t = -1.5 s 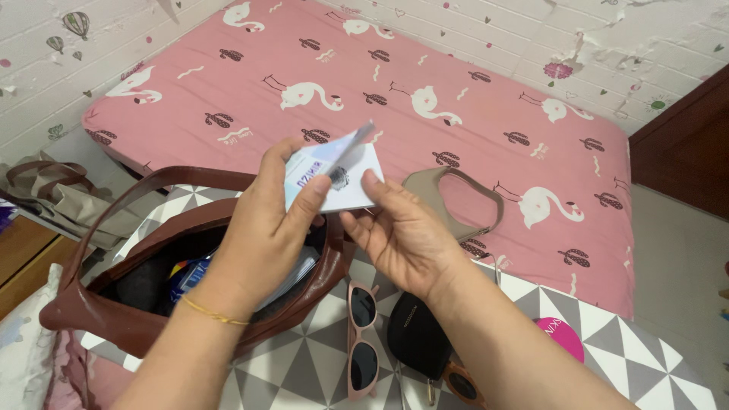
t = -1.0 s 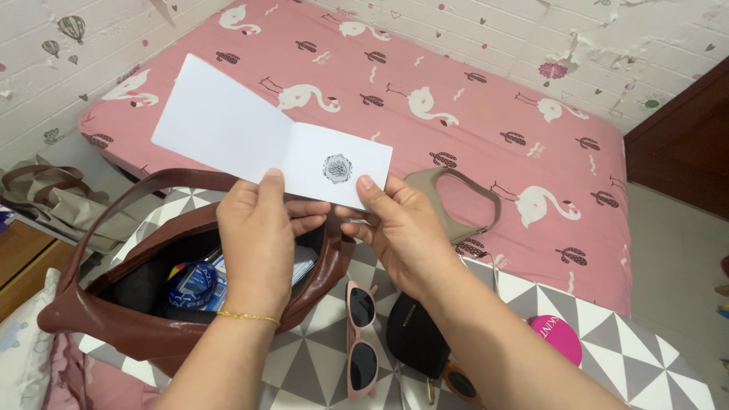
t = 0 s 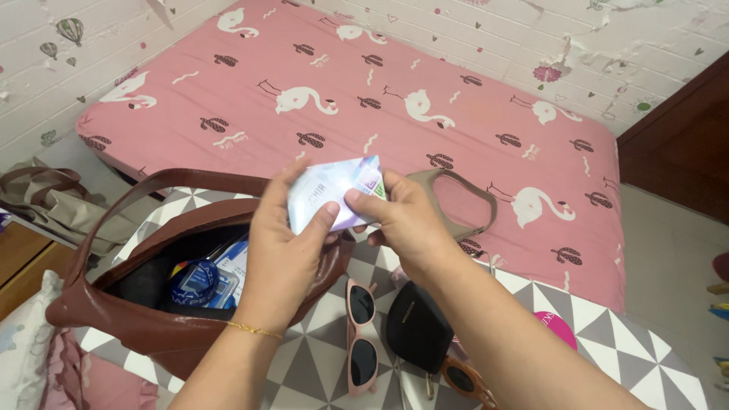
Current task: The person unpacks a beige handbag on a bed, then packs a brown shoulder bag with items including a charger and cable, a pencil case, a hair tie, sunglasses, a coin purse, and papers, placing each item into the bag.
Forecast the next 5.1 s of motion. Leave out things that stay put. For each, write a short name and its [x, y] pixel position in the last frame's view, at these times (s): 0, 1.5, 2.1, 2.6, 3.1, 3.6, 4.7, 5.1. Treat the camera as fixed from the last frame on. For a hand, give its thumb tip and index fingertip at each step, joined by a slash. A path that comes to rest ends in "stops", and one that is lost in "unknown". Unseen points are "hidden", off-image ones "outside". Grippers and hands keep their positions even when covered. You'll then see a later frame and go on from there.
small pastel notepad: [334, 194] [439, 299] stops
clear card holder with blue lanyard: [207, 285] [207, 285] [207, 285] [207, 285] [207, 285] [177, 319] [258, 275] [318, 258]
brown leather shoulder bag: [196, 285] [204, 273] [209, 277] [218, 296] [224, 298] [228, 293] [248, 273] [248, 273]
left hand: [335, 205]/[317, 165] [265, 262]/[268, 259] [251, 296]/[240, 299] [262, 382]/[223, 381] [221, 392]/[227, 390] [223, 379]/[229, 370] [252, 245]/[265, 254] [324, 260]/[322, 239]
right hand: [352, 190]/[350, 192] [307, 280]/[303, 263] [325, 265]/[321, 215] [312, 290]/[304, 213] [257, 356]/[221, 344] [226, 330]/[206, 301] [293, 231]/[299, 210] [353, 201]/[346, 211]

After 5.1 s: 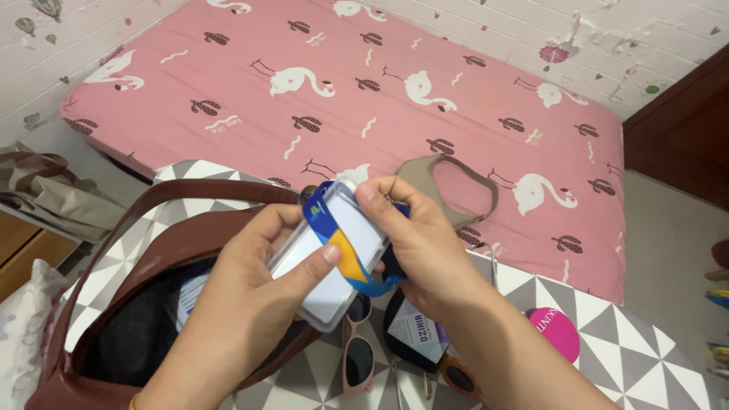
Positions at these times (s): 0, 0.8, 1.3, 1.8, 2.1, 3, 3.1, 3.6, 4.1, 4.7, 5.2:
clear card holder with blue lanyard: [330, 253] [425, 321] [481, 291] [532, 319] [508, 319] [426, 347] stops
brown leather shoulder bag: [171, 307] [171, 307] [171, 307] [171, 307] [171, 307] [171, 307] [171, 307] [254, 287] [188, 261] [206, 267] [204, 279]
stack of blue and white papers: [194, 296] [194, 296] [194, 296] [194, 296] [194, 296] [194, 296] [194, 296] [194, 296] [194, 296] [243, 250] [236, 230]
left hand: [333, 250]/[329, 227] [409, 259]/[406, 269] [422, 222]/[473, 252] [460, 342]/[467, 356] [456, 343]/[442, 332] [436, 297]/[431, 268] [396, 273]/[389, 256] [152, 305]/[175, 283] [60, 272]/[93, 200] [273, 296]/[250, 223] [219, 241]/[225, 230]
right hand: [364, 187]/[355, 197] [407, 270]/[393, 236] [479, 236]/[465, 244] [534, 294]/[528, 304] [506, 320]/[517, 322] [495, 272]/[512, 261] [453, 272]/[464, 259] [314, 282]/[316, 233] [336, 247]/[303, 168] [338, 253]/[303, 178] [342, 245]/[303, 169]

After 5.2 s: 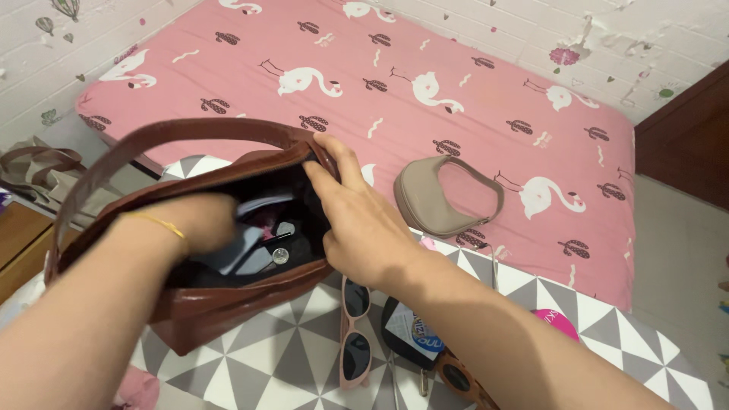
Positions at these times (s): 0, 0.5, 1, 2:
stack of blue and white papers: [245, 222] [248, 220] [275, 234] [253, 203]
left hand: [228, 234]/[234, 224] [225, 225]/[228, 222] [256, 274]/[235, 232] [245, 219]/[225, 225]

